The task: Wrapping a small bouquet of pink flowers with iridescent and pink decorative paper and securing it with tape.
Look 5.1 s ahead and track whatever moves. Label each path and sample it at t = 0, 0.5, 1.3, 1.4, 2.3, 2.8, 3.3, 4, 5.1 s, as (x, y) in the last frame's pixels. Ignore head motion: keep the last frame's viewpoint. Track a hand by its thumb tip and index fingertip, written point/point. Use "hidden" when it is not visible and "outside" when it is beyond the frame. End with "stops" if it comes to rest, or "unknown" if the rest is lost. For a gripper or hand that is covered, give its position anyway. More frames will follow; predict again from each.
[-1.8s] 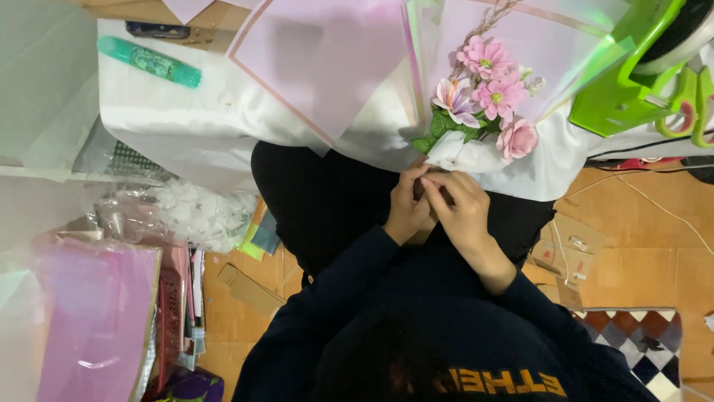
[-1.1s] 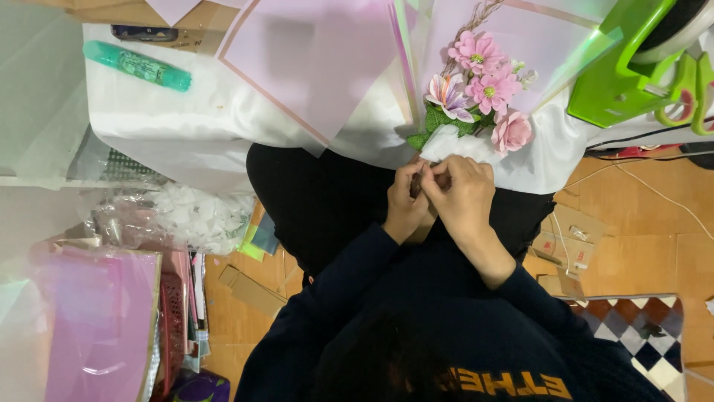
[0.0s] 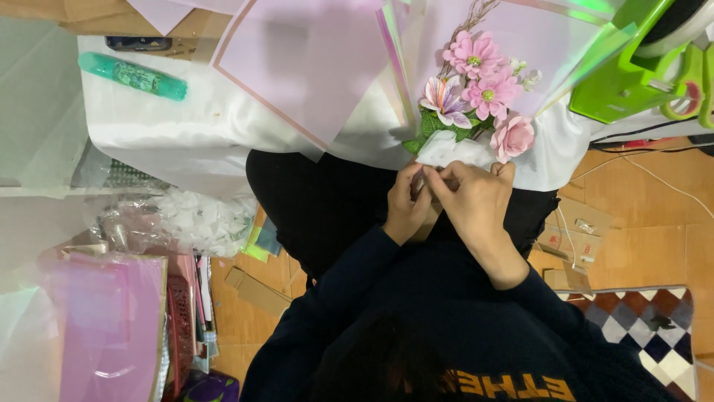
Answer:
pink flower bouquet in iridescent wrapping: (475, 98) (475, 100) (455, 105) (452, 109) (467, 110) (459, 102) (466, 101) stops
left hand: (428, 186)/(420, 166) (428, 187)/(417, 166) (423, 186)/(408, 167) (423, 187)/(407, 164) (437, 183)/(422, 155) (442, 174)/(428, 152) (445, 173)/(431, 149) outside unknown
right hand: (430, 166)/(445, 180) (435, 169)/(454, 183) (431, 184)/(451, 156) (431, 181)/(450, 150) (438, 176)/(456, 154) (442, 178)/(460, 154) (447, 175)/(465, 167) stops

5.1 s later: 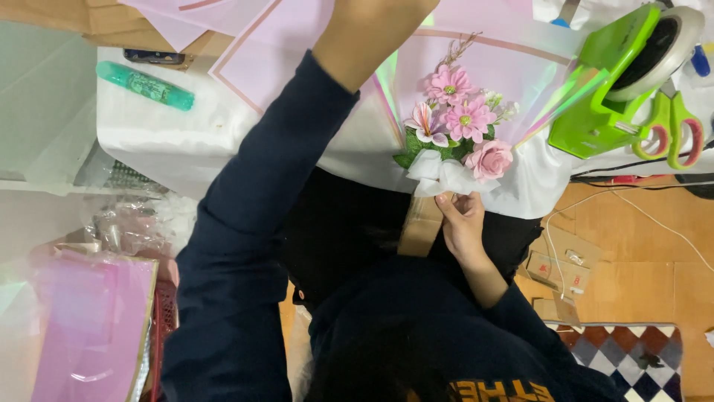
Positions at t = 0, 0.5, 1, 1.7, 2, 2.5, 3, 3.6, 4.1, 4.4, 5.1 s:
pink flower bouquet in iridescent wrapping: (459, 127) (476, 118) (467, 97) (458, 104) (463, 102) (461, 108) (463, 103) (475, 105) (448, 86) stops
right hand: (441, 199)/(454, 193) (443, 188)/(461, 170) (439, 182)/(450, 166) (433, 188)/(450, 176) (440, 182)/(457, 173) (452, 185)/(464, 168) (449, 185)/(458, 171) (484, 174)/(492, 172) (647, 117)/(626, 118) (638, 114)/(624, 128) (648, 125)/(625, 134)

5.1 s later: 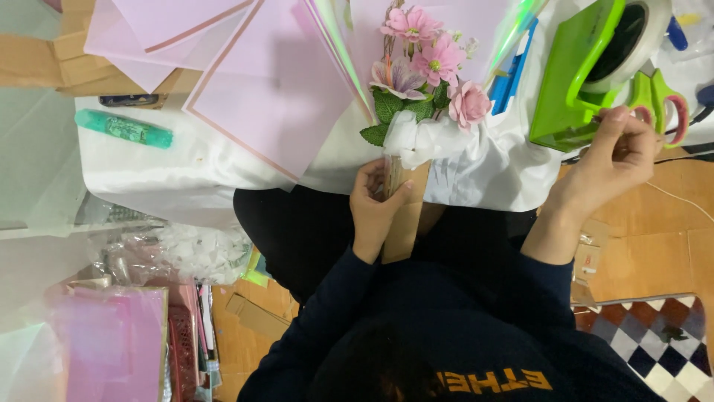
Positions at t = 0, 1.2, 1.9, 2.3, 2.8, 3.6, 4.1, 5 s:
pink flower bouquet in iridescent wrapping: (424, 87) (421, 87) (417, 88) (423, 88) (448, 100) (444, 100) (457, 110) (444, 109)
strip of clear tape: (602, 113) (581, 136) (573, 130) (569, 127) (404, 201) (408, 185) (405, 180) (401, 181)
left hand: (410, 184)/(387, 162) (410, 185)/(387, 164) (409, 187)/(387, 166) (411, 189)/(389, 168) (422, 191)/(392, 170) (415, 192)/(376, 163) (417, 194)/(386, 171) (408, 193)/(390, 177)
right hand: (625, 110)/(603, 121) (587, 144)/(577, 164) (585, 138)/(574, 150) (579, 133)/(573, 148) (403, 199)/(407, 207) (411, 182)/(419, 192) (408, 178)/(428, 196) (409, 184)/(436, 199)

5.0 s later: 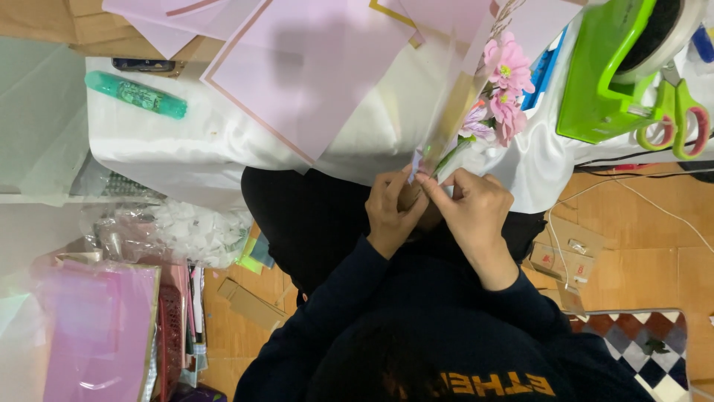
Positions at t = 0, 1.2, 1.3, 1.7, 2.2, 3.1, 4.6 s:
pink flower bouquet in iridescent wrapping: (469, 103) (430, 86) (437, 89) (455, 105) (452, 119) (408, 105) (459, 124)
left hand: (423, 186)/(408, 168) (417, 185)/(386, 152) (423, 185)/(397, 153) (433, 190)/(410, 161) (435, 188)/(420, 163) (439, 209)/(420, 174) (409, 213)/(410, 194)
right hand: (426, 176)/(452, 194) (447, 181)/(461, 195) (452, 175)/(473, 171) (443, 187)/(451, 183) (442, 194)/(452, 183) (431, 204)/(446, 188) (579, 43)/(584, 53)

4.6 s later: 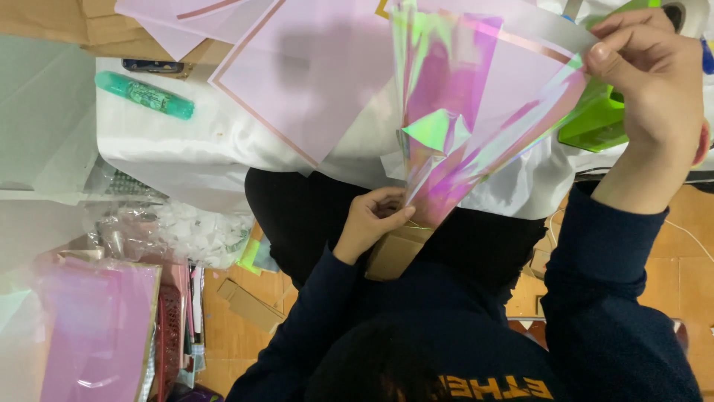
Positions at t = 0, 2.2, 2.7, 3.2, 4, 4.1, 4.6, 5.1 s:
pink flower bouquet in iridescent wrapping: (464, 125) (463, 121) (467, 117) (466, 113) (442, 104) (446, 104) (452, 107) (443, 99)
strip of clear tape: hidden hidden hidden hidden hidden hidden (646, 102) (672, 92)
left hand: (413, 212)/(414, 194) (415, 203)/(414, 183) (411, 204)/(413, 181) (409, 201)/(409, 178) (420, 183)/(419, 166) (421, 185)/(420, 167) (427, 189)/(425, 171) (427, 186)/(423, 171)

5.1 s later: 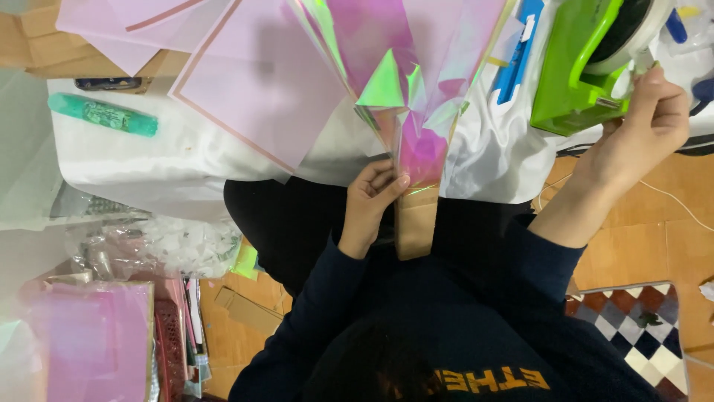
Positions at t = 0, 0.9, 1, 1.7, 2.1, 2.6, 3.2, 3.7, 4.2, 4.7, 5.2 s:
pink flower bouquet in iridescent wrapping: (415, 89) (426, 92) (429, 93) (433, 95) (431, 98) (430, 100) (433, 104) (435, 106) (427, 101) (421, 99) (415, 101)
strip of clear tape: (644, 64) (638, 87) (636, 93) (604, 114) (601, 112) (595, 110) (592, 110) (591, 110) (441, 205) (413, 199) (410, 197)
left hand: (407, 180)/(402, 164) (409, 181)/(407, 161) (411, 182)/(408, 161) (414, 181)/(412, 161) (410, 181)/(409, 162) (411, 185)/(410, 166) (413, 189)/(412, 170) (416, 192)/(415, 172) (412, 187)/(408, 166) (413, 190)/(407, 175) (414, 189)/(403, 176)
right hand: (656, 75)/(641, 107) (640, 101)/(635, 136) (634, 108)/(629, 144) (599, 125)/(589, 146) (595, 120)/(584, 143) (591, 118)/(577, 130) (588, 118)/(576, 121) (584, 117)/(573, 124) (445, 201)/(450, 198) (414, 197)/(419, 202) (414, 196)/(421, 202)

